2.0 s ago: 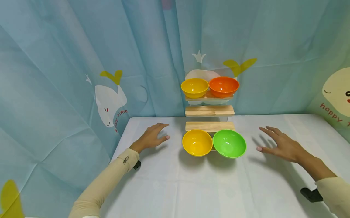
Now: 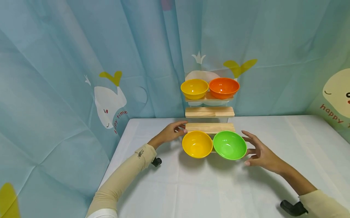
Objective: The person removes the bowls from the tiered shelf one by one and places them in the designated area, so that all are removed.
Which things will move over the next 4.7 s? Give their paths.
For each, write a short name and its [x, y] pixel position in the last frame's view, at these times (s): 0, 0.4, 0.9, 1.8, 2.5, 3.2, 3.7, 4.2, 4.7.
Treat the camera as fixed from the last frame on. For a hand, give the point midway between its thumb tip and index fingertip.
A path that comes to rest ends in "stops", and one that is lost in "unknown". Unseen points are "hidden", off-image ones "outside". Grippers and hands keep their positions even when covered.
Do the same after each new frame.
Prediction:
green plastic bowl: [230, 145] [230, 145] [230, 145] [230, 145] [230, 145] [236, 145] [237, 149] [237, 157] [233, 167]
right hand: [250, 147] [247, 147] [244, 147] [241, 145] [241, 145] [246, 145] [248, 149] [247, 156] [244, 165]

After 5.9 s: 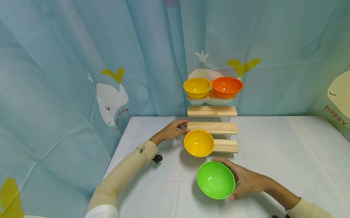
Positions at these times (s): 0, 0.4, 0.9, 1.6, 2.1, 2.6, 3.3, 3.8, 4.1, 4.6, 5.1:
green plastic bowl: [216, 180] [208, 183] [200, 183] [190, 183] [182, 184] [176, 183] [172, 185] stops
right hand: [228, 177] [219, 179] [210, 181] [201, 181] [193, 181] [187, 180] [182, 183] [183, 184] [184, 184] [191, 181] [206, 184]

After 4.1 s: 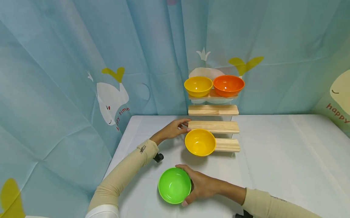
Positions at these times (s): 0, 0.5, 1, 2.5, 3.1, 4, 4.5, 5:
yellow plastic bowl: [200, 142] [200, 142] [200, 142] [200, 142] [200, 142] [200, 142] [201, 142] [207, 148]
right hand: [185, 184] [193, 181] [208, 183] [229, 144] [217, 141] [209, 142] [211, 143] [216, 149]

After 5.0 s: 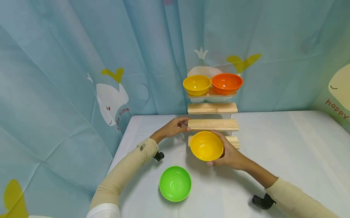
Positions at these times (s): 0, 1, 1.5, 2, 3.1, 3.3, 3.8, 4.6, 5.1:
yellow plastic bowl: [207, 146] [213, 152] [216, 156] [215, 162] [212, 176] [211, 179] stops
right hand: [216, 146] [224, 152] [226, 156] [226, 161] [222, 175] [221, 177] stops

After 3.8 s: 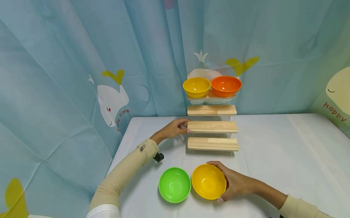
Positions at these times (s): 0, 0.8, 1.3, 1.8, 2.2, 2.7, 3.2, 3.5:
right hand: [219, 180] [219, 180] [219, 179] [226, 170] [235, 148] [247, 119] [253, 92] [249, 84]

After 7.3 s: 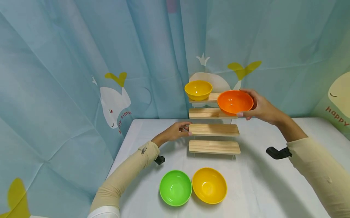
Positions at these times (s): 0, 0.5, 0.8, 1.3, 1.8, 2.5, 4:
orange plastic bowl: [235, 103] [238, 113] [239, 119] [242, 130] [245, 139] [247, 153] [246, 176]
right hand: [246, 103] [248, 113] [250, 119] [252, 130] [255, 140] [257, 153] [256, 175]

